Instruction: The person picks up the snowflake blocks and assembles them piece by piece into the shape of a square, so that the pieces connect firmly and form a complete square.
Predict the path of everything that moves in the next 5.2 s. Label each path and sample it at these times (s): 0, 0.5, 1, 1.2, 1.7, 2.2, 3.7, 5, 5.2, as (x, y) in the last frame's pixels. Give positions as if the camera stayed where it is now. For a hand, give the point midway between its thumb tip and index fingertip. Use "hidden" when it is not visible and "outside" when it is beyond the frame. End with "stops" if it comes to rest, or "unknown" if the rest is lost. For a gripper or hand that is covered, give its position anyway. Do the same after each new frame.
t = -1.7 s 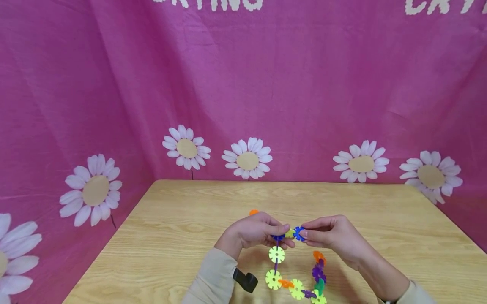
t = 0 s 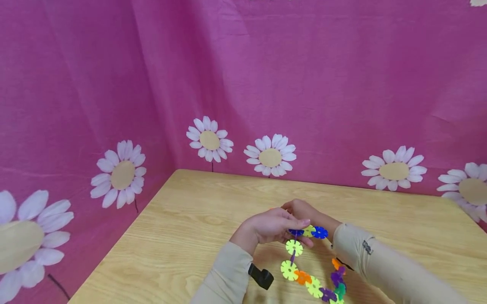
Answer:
orange snowflake block: hidden hidden hidden hidden hidden (288, 201) (338, 232) stops
right hand: (283, 213) (276, 213) (270, 212) (275, 210) (284, 208) (292, 197) (338, 228) (334, 231) (337, 229)

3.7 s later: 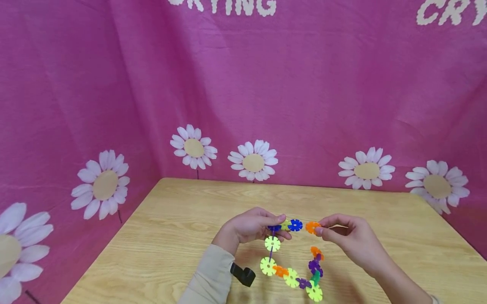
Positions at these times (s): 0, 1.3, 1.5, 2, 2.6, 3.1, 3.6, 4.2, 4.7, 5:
multicolored snowflake block assembly: (292, 258) (296, 261) (295, 260) (293, 247) (293, 249) (294, 253) (296, 255) (295, 256) stops
orange snowflake block: (313, 227) (309, 228) (309, 227) (303, 215) (303, 224) (307, 230) (309, 232) stops
right hand: (316, 225) (312, 228) (315, 225) (317, 237) (322, 231) (321, 230) (321, 231) (319, 233) stops

